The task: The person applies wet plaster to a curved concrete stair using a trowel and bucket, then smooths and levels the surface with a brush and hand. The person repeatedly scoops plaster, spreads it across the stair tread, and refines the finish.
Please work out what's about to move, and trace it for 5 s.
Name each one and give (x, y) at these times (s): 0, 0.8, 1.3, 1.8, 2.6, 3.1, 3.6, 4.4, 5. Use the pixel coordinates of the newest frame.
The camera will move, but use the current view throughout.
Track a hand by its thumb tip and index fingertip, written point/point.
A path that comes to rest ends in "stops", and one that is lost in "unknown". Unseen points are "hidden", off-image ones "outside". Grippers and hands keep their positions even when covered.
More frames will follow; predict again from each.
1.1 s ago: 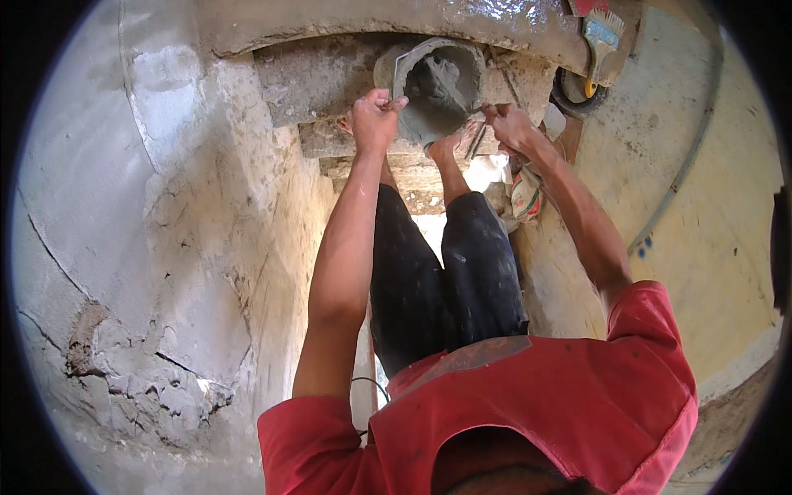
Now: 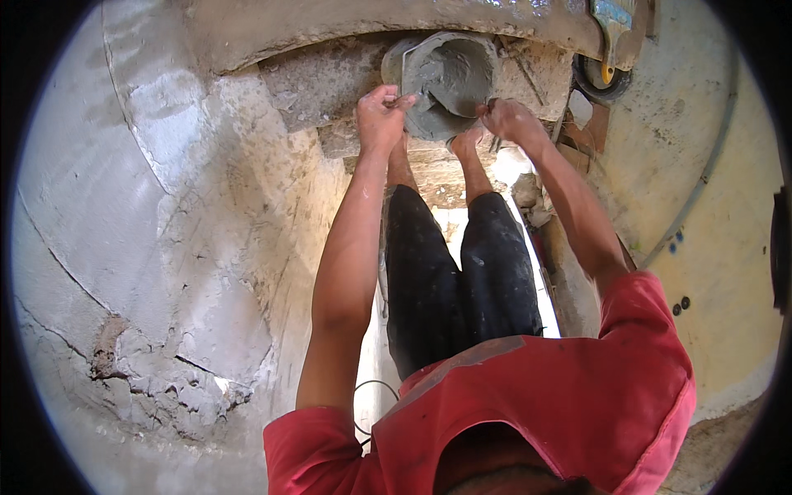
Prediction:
grey plaster bucket: (443, 84) (446, 85) (417, 84) (413, 84) stops
metal plastering trowel: (455, 104) (456, 111) (439, 107) outside outside outside outside outside outside
left hand: (411, 99)/(396, 92) (416, 99)/(404, 94) (363, 96)/(357, 91) (357, 88)/(351, 82) (288, 52)/(270, 29) (293, 58)/(274, 31) (290, 65)/(278, 32) (292, 61)/(277, 28) (286, 84)/(247, 59)
right hand: (482, 107)/(499, 119) (472, 127)/(481, 128) (467, 141)/(472, 131) outside (493, 5)/outside (509, 4)/outside outside/(355, 17) outside/(361, 5) outside

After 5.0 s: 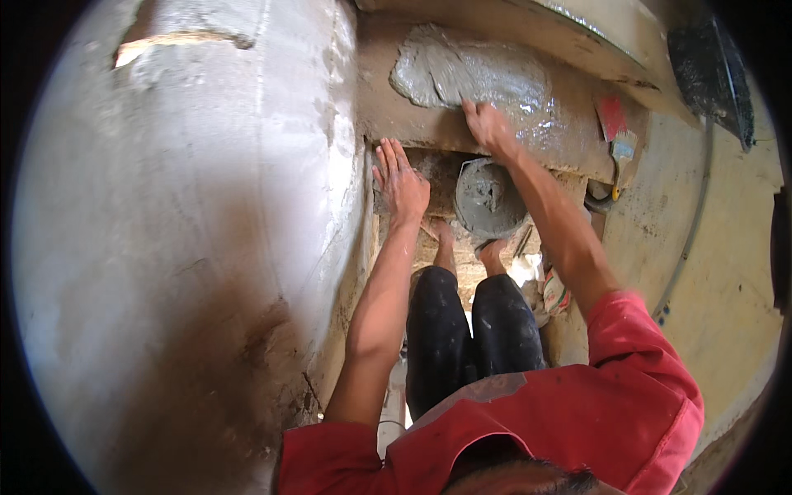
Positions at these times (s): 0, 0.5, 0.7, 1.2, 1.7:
metal plastering trowel: (450, 79) (435, 71) (386, 84) (404, 104) (459, 90)
left hand: (414, 173)/(391, 140) (410, 177)/(393, 140) (409, 175)/(392, 139) (414, 184)/(393, 149) (416, 192)/(395, 161)
right hand: (466, 101)/(477, 117) (439, 90)/(440, 114) (401, 105)/(411, 134) (418, 124)/(431, 142) (468, 107)/(480, 115)

